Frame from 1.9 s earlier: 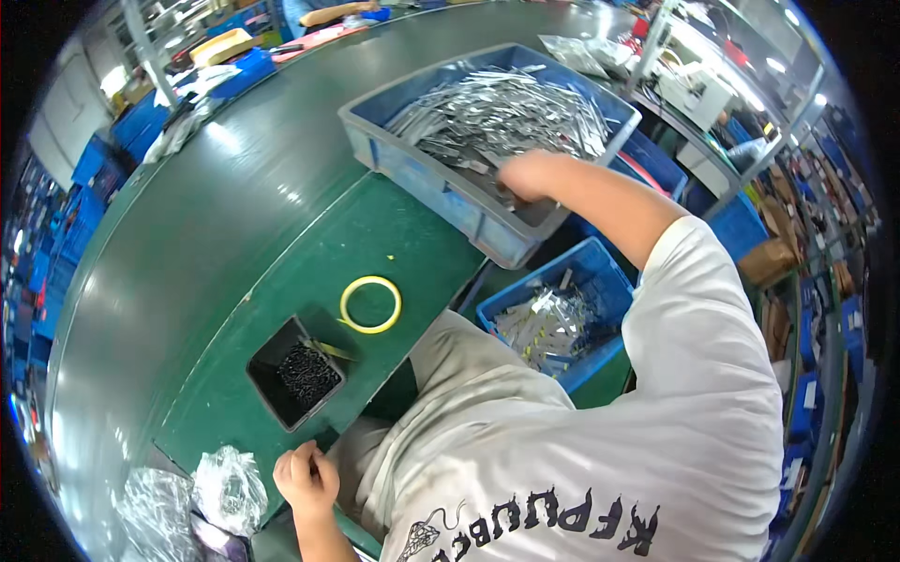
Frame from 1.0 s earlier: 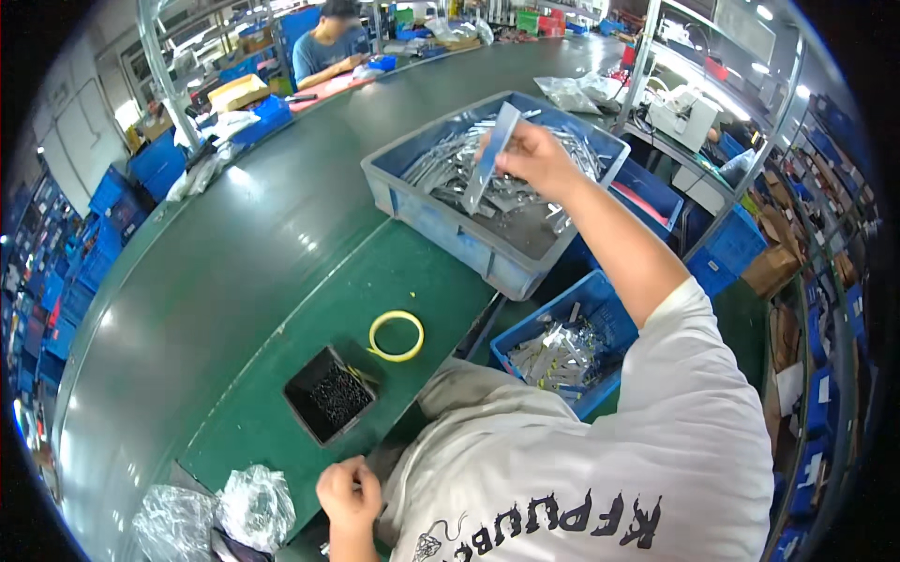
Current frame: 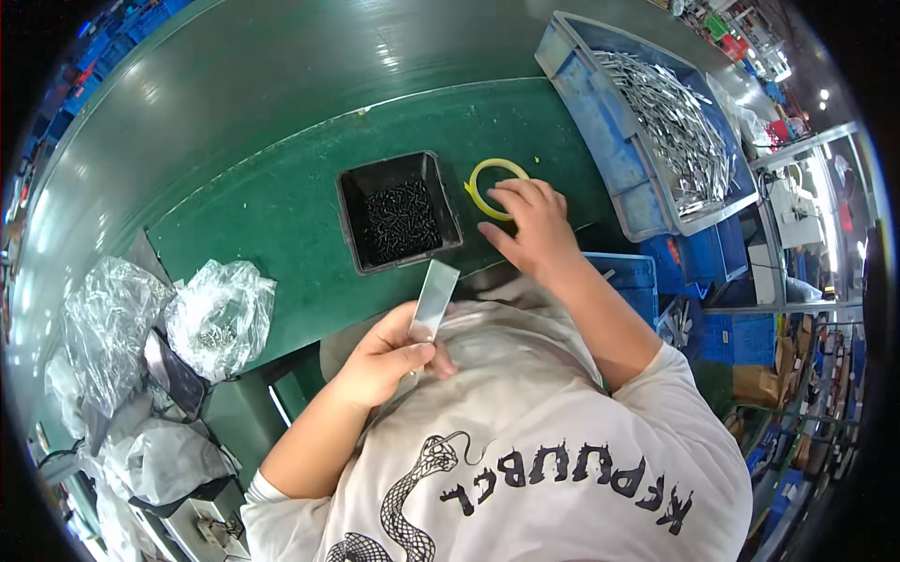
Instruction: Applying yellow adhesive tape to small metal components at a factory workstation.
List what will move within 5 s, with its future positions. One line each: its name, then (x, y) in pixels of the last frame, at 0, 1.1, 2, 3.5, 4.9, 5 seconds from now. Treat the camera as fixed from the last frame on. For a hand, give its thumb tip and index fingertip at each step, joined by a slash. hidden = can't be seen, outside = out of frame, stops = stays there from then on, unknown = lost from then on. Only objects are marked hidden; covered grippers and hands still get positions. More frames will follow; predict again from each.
yellow tape roll: (499, 188) (467, 289) (464, 287) (479, 301) stops
flat metal strip: (427, 316) (418, 327) (421, 330) (421, 355) (413, 340) (414, 339)
left hand: (428, 348)/(448, 323) (426, 344)/(427, 336) (428, 347)/(430, 318) (440, 338)/(434, 321) (438, 340)/(423, 315) (428, 337)/(413, 310)
right hand: (494, 214)/(499, 198) (489, 326)/(484, 306) (484, 318)/(479, 301) (481, 343)/(463, 326) (474, 338)/(449, 317) (473, 337)/(450, 317)

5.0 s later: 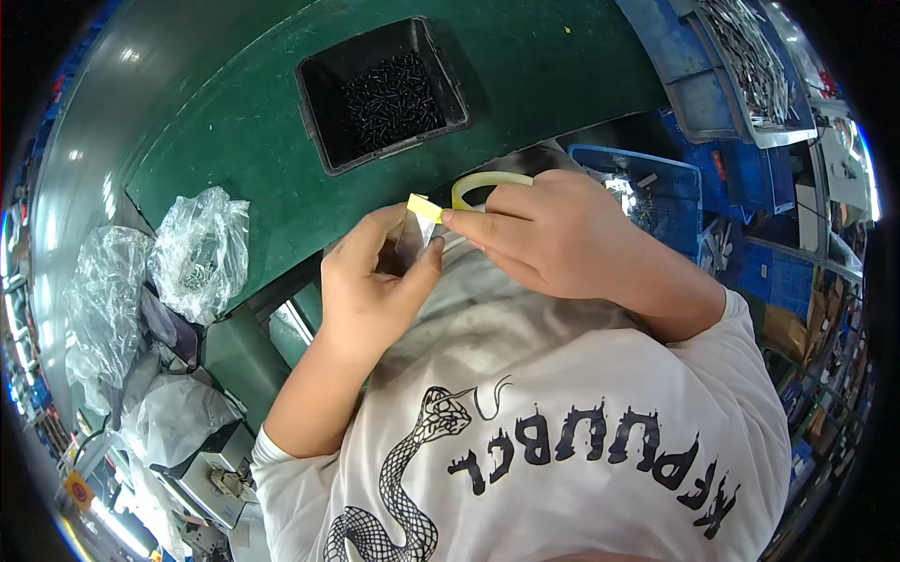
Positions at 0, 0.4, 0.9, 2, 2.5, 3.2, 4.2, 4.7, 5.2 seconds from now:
yellow tape roll: (496, 200) (507, 187) (504, 193) (512, 53) (516, 60) (543, 76) stops
flat metal strip: (415, 249) (400, 245) (406, 258) (426, 164) (419, 157) (509, 238) hidden hidden hidden
left hand: (433, 244)/(413, 212) (395, 219)/(415, 207) (388, 229)/(424, 219) (407, 60)/(401, 104) (394, 46)/(400, 83) (459, 148)/(502, 174) (438, 260)/(439, 249) (458, 261)/(452, 250) (456, 256)/(451, 245)
right hand: (490, 244)/(456, 219) (503, 236)/(463, 206) (501, 240)/(459, 213) (486, 89)/(454, 71) (494, 90)/(470, 69) (516, 275)/(494, 224) (764, 94)/(760, 86) (733, 110)/(724, 101) (729, 114)/(722, 105)

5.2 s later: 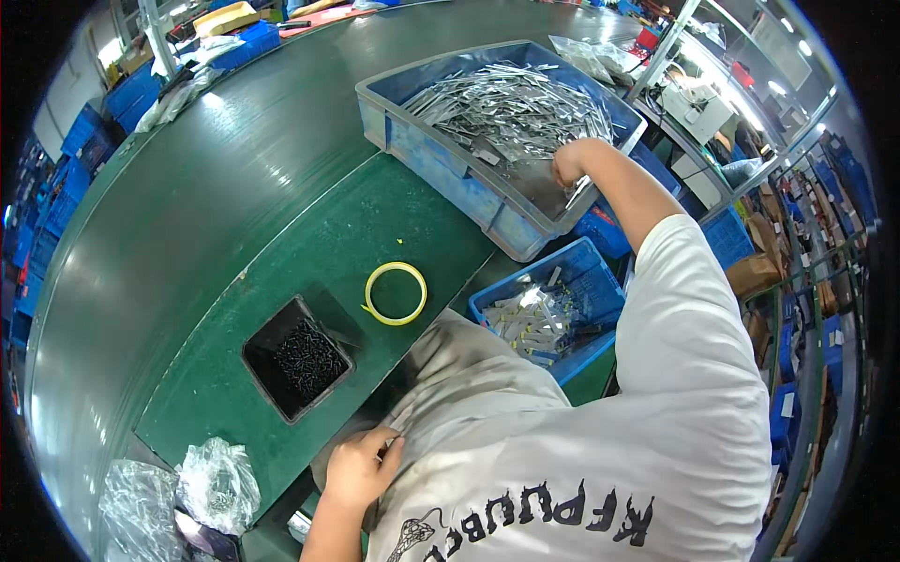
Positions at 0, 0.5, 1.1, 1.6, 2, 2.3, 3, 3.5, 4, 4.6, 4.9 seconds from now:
yellow tape roll: (395, 294) (395, 294) (395, 294) (395, 294) (395, 294) (402, 293) (390, 395) stops
flat metal strip: hidden hidden (529, 159) (495, 250) (380, 438) (360, 421) (369, 429) stops
left hand: (399, 442)/(393, 435) (400, 441)/(394, 435) (401, 441)/(397, 435) (406, 447)/(394, 426) (398, 441)/(402, 439) (362, 421)/(368, 415) (375, 433)/(378, 427) (377, 433)/(379, 426) (378, 431)/(377, 437) stops
right hand: (572, 185)/(563, 181) (569, 179)/(563, 174) (533, 162)/(538, 153) (537, 214)/(566, 194) (383, 395)/(382, 379) (408, 320)/(408, 311) (421, 418)/(423, 403) (417, 417)/(421, 404) (417, 417)/(417, 406) stops

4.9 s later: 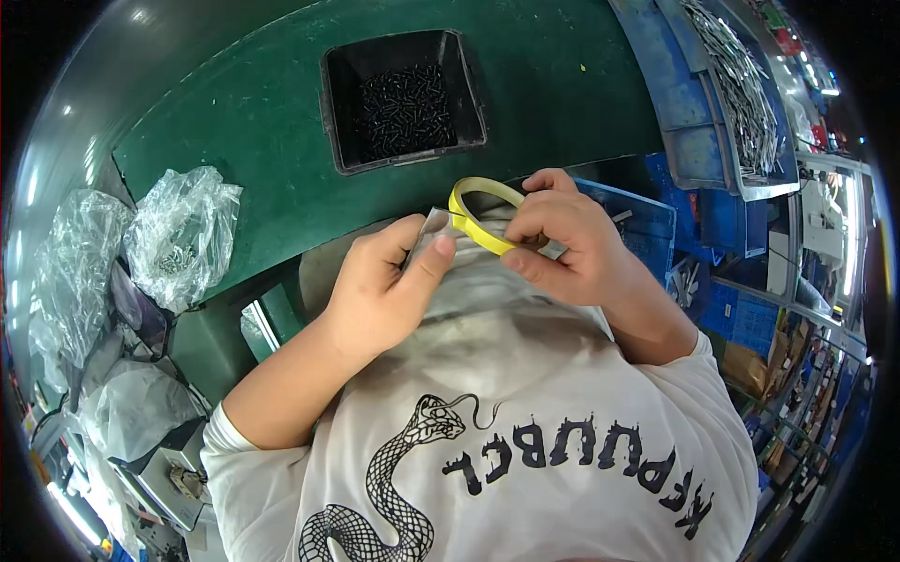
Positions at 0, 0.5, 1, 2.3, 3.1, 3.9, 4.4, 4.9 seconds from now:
yellow tape roll: (491, 216) (482, 222) (496, 219) (495, 217) (503, 209) (549, 113) (522, 78) (517, 85)
flat metal strip: (426, 244) (420, 239) (416, 271) (419, 236) (416, 250) (450, 190) (446, 174) (438, 178)
left hand: (446, 242)/(435, 262) (438, 223)/(436, 271) (448, 265)/(437, 244) (427, 236)/(413, 210) (410, 218)/(428, 215) (445, 127)/(443, 142) (437, 73)/(427, 105) (437, 70)/(424, 102)
right hand: (506, 258)/(517, 246) (495, 267)/(506, 255) (494, 256)/(491, 223) (498, 256)/(471, 230) (501, 254)/(476, 221) (542, 173)/(502, 146) (511, 120)/(481, 101) (504, 118)/(476, 99)

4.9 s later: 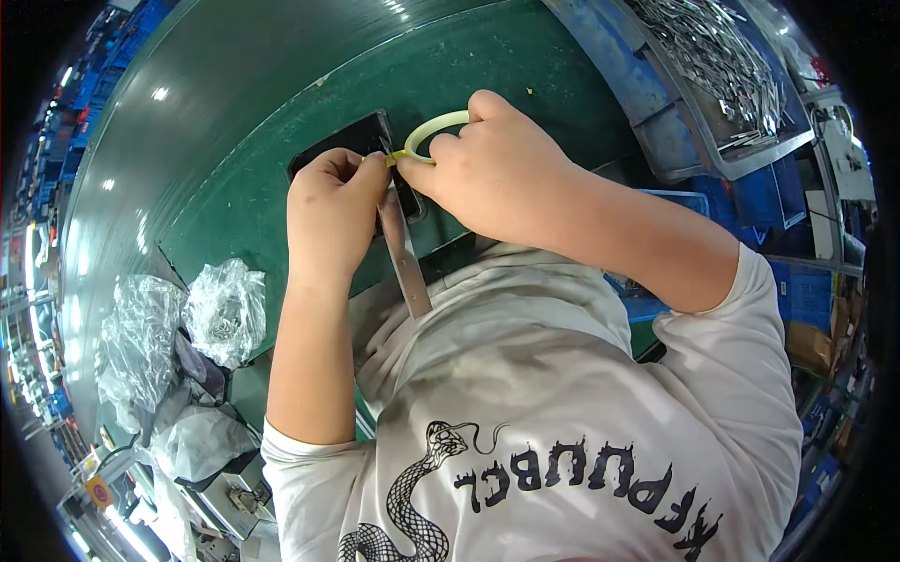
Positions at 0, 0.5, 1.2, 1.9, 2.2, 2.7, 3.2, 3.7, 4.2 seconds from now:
yellow tape roll: (447, 143) (452, 161) (467, 152) stops
flat metal strip: (402, 246) (396, 237) (365, 322) (418, 307) (471, 296) hidden hidden hidden hidden
flat metal strip: hidden hidden (708, 124) (708, 124) (708, 124) (708, 124) (662, 110) (661, 107) (726, 81)
left hand: (376, 154)/(376, 183) (363, 158)/(371, 185) (320, 251)/(343, 256) (354, 273)/(397, 260) (488, 334)/(482, 253) (414, 334)/(405, 265) (420, 335)/(418, 294) (428, 324)/(433, 293) (440, 313)/(443, 290)
right hand: (447, 176)/(421, 165) (462, 181)/(429, 172) (603, 190)/(583, 212) (497, 273)/(474, 270) (485, 316)/(485, 293) (727, 232)/(735, 228) (680, 131)/(684, 116) (676, 121)/(677, 109) (701, 105)/(705, 81)

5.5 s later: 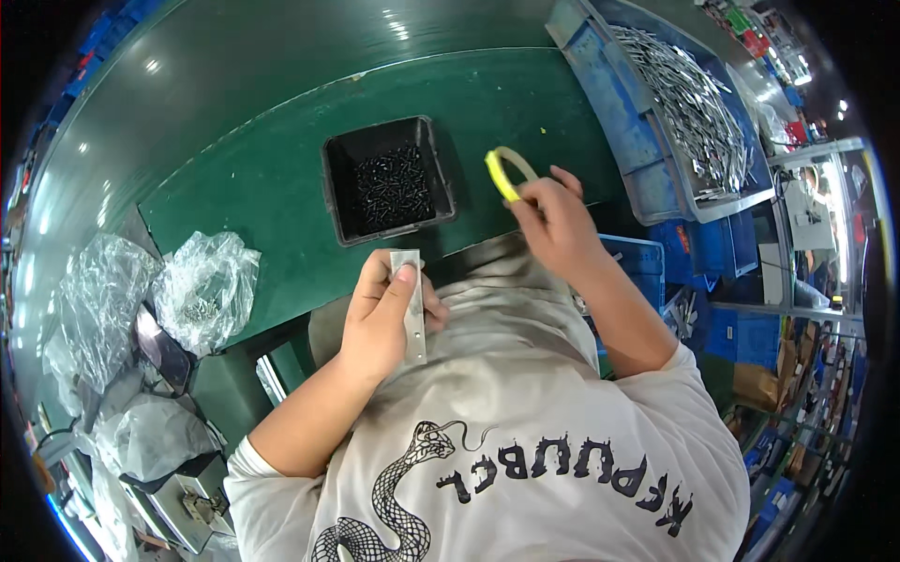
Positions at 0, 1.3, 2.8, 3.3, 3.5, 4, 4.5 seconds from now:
yellow tape roll: (515, 178) (482, 278) (477, 266) (480, 264) (478, 266) (481, 262) (484, 260)
flat metal strip: (411, 306) (431, 312) (409, 319) (408, 318) (406, 321) (398, 300) (407, 306)
left hand: (405, 265)/(416, 267) (429, 283)/(448, 291) (415, 279)/(416, 275) (425, 286)/(414, 269) (440, 300)/(412, 271) (403, 274)/(405, 267) (403, 276)/(408, 272)
right hand: (520, 209)/(526, 201) (511, 310)/(518, 293) (488, 298)/(472, 271) (488, 295)/(472, 268) (487, 297)/(470, 271) (485, 300)/(466, 266) (490, 297)/(470, 263)

